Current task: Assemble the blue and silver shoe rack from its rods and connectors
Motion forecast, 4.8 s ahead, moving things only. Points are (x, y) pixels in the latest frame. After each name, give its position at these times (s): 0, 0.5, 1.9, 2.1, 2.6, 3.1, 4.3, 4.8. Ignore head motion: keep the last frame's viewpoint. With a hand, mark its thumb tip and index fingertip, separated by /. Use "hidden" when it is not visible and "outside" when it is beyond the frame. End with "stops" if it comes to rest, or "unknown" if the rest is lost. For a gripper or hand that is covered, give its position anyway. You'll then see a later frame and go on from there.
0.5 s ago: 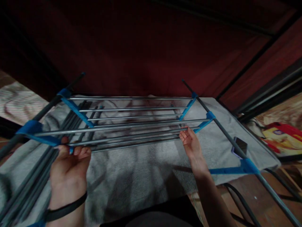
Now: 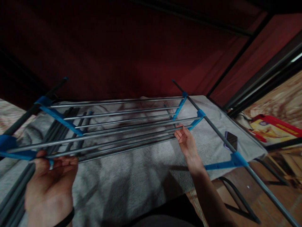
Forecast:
left hand: (44, 157)/(46, 154) (45, 160)/(46, 158) (55, 157)/(36, 156) (55, 157)/(37, 156) (53, 158)/(40, 155) (6, 164)/(36, 158) (23, 152)/(35, 151) (10, 153)/(33, 152)
right hand: (183, 127)/(184, 128) (192, 133)/(196, 131) (185, 140)/(195, 131) (166, 151)/(165, 143) (112, 152)/(97, 147) (106, 152)/(86, 150) (51, 162)/(44, 156) (50, 159)/(41, 154)

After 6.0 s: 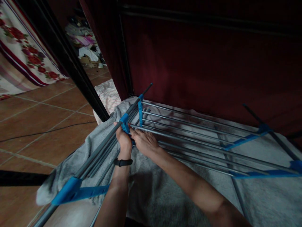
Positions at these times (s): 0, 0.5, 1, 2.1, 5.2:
right hand: (135, 136)/(129, 129) (134, 135)/(130, 131) (137, 143)/(131, 136) (143, 133)/(138, 129) (275, 133)/(251, 123)

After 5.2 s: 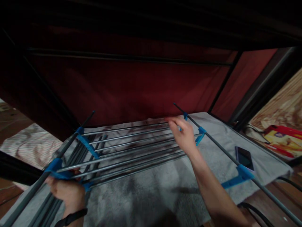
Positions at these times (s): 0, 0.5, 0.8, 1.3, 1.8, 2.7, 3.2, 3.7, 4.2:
blue and silver shoe rack frame: hidden (144, 149) (144, 149) (149, 148) (151, 151) stops

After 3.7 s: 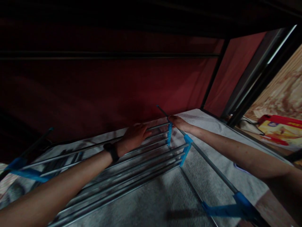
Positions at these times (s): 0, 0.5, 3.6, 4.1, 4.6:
blue and silver shoe rack frame: (137, 164) (137, 166) (120, 169) stops
left hand: (150, 133)/(149, 129) (134, 137)/(132, 137) unknown
right hand: (166, 118)/(166, 121) (166, 118)/(166, 122) outside unknown

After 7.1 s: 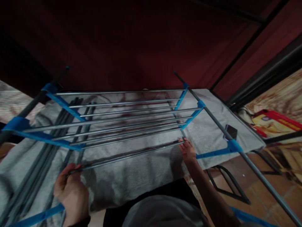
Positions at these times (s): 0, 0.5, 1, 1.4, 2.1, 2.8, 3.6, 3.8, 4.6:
silver metal rod: (134, 154) (134, 157) (137, 156) (142, 157) (147, 154) (150, 153) (144, 154) (142, 156) (142, 161)
right hand: (185, 141)/(185, 139) (186, 141)/(185, 142) (186, 143)/(185, 143) (187, 143)/(185, 144) (189, 143)/(187, 145) (189, 142)/(188, 146) (184, 143)/(184, 143) (181, 143)/(182, 143) (168, 148)/(167, 148)

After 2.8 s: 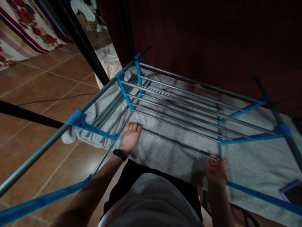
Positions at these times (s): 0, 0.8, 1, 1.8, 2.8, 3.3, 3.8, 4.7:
silver metal rod: (175, 143) (170, 140) (168, 141) (166, 144) (167, 144) (171, 143) (171, 141) (172, 141)
left hand: (137, 130)/(141, 127) (140, 132)/(143, 130) (141, 133)/(144, 131) (153, 144)/(155, 142) (151, 142)/(154, 139) (150, 140)/(155, 136) (150, 139)/(155, 134) (138, 89)/(138, 80)
right hand: (223, 160)/(219, 162) (216, 157)/(216, 157) (213, 155)/(213, 155) (197, 149)/(195, 149) (197, 155)/(197, 154) (196, 154)/(195, 153) (196, 152)/(191, 151) (190, 152)/(188, 151)

